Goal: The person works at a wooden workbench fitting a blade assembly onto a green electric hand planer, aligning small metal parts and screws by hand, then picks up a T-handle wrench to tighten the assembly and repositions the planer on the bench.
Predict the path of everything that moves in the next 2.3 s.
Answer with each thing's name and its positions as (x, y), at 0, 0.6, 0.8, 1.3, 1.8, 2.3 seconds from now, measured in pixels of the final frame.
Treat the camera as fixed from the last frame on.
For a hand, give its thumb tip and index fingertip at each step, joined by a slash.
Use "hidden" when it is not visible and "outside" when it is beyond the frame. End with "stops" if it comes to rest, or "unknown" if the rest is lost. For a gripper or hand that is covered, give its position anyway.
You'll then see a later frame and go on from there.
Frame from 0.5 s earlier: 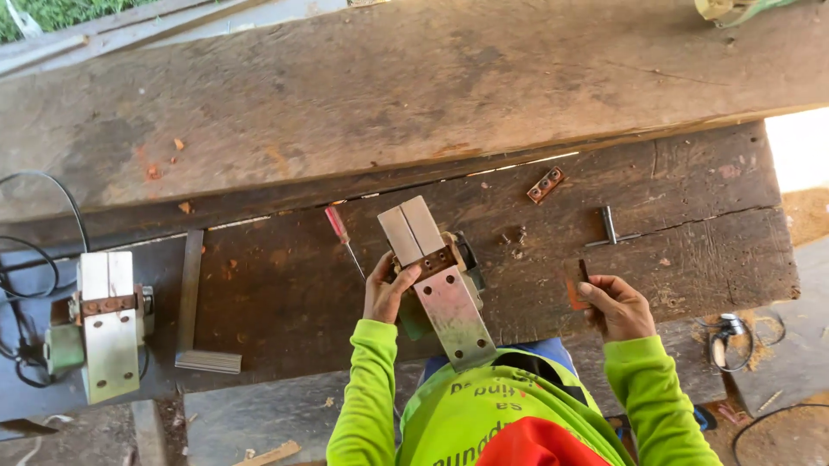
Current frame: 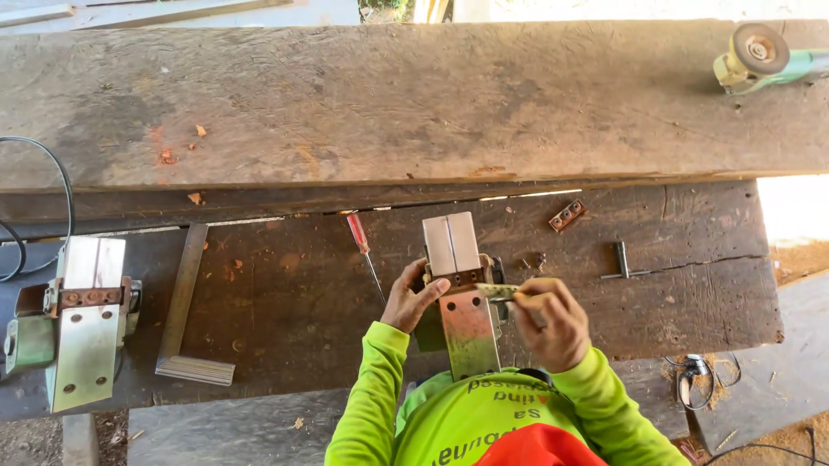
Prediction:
green electric hand planer: (461, 293) (456, 270) stops
metal planer blade assembly: (499, 291) (451, 282) (451, 280) (455, 278) (457, 270) (455, 268)
left hand: (443, 282)/(438, 258) (412, 295)/(411, 295) (439, 301)/(425, 301) (436, 293)/(427, 292) (436, 282)/(429, 278) (434, 280)/(429, 274)
right hand: (513, 299)/(524, 297) (464, 292)/(464, 293) (463, 293)/(462, 289) (477, 293)/(484, 285) (480, 287)/(486, 284) (482, 281)/(486, 273)

